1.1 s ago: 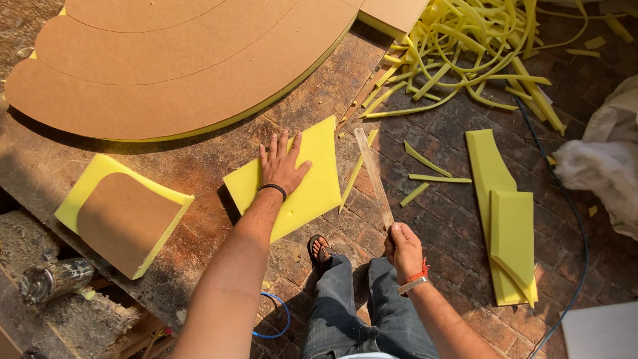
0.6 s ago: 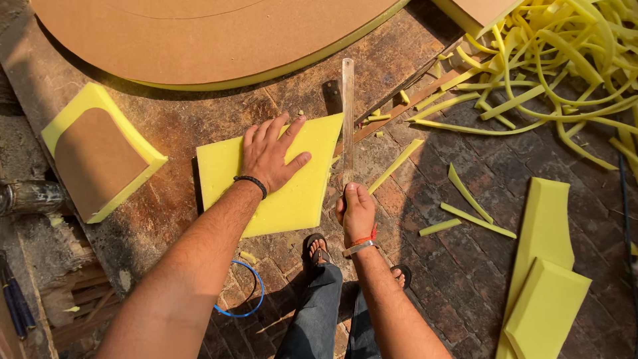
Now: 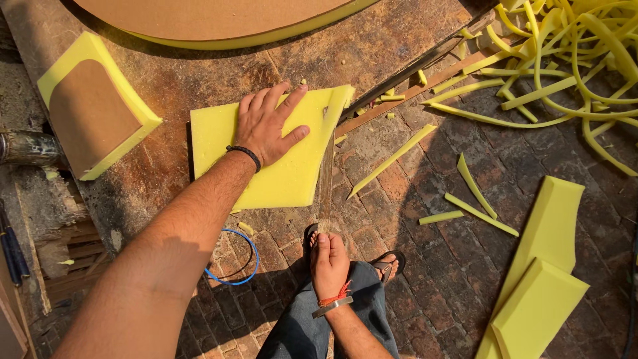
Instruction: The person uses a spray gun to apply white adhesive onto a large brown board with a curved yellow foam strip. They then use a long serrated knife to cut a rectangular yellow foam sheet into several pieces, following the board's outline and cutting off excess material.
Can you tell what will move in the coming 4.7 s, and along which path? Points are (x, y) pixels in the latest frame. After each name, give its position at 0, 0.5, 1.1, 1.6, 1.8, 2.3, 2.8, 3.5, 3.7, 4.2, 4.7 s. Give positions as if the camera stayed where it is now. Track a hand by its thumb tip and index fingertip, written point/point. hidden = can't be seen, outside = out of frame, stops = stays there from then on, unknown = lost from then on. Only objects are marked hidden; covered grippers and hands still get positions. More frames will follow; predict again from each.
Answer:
yellow foam piece: (267, 150) (267, 146) (277, 151) (278, 156) (278, 154) (279, 158) (285, 172) (264, 171) (268, 157) stops
long serrated knife: (327, 179) (316, 165) (339, 198) (306, 218) (327, 169) (270, 240) (282, 266) (343, 195) (352, 169) (329, 186) (326, 170)
left hand: (309, 129)/(303, 87) (306, 116)/(306, 82) (296, 106)/(280, 75) (294, 106)/(268, 72) (293, 103)/(266, 66) (295, 102)/(270, 65) (274, 121)/(225, 86) (298, 156)/(303, 122) (308, 137)/(305, 102) (305, 130)/(299, 96) (307, 128)/(302, 95)
right hand: (325, 208)/(318, 216) (316, 237)/(308, 246) (322, 249)/(313, 253) (284, 253)/(276, 257) (291, 236)/(282, 243) (245, 279)/(237, 283) (253, 295)/(243, 299) (324, 252)/(315, 255) (333, 224)/(324, 227) (309, 230)/(301, 233) (293, 243)/(285, 251)

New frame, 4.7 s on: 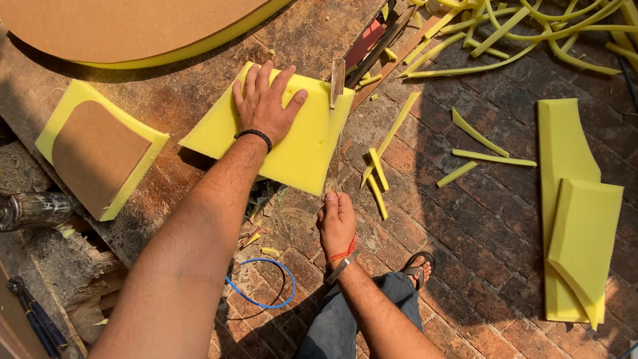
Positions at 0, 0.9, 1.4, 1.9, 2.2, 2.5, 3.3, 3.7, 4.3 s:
yellow foam piece: (276, 130) (279, 145) (279, 134) (282, 131) (280, 131) (277, 133) (289, 138) (545, 277) outside
long serrated knife: (335, 132) (346, 106) (332, 120) (322, 164) (314, 201) (312, 212) (483, 234) outside outside
left hand: (307, 89)/(292, 64) (295, 108)/(286, 73) (295, 105)/(287, 70) (295, 100)/(288, 67) (296, 97)/(289, 63) (298, 96)/(292, 61) (287, 143)/(267, 141) (507, 255)/(490, 238) (387, 277)/(381, 260)
right hand: (326, 214)/(321, 225) (345, 165)/(337, 173) (334, 172)/(328, 182) (327, 209)/(321, 216) (319, 241)/(315, 249) (317, 266)/(312, 274) (472, 304)/(456, 309) outside outside

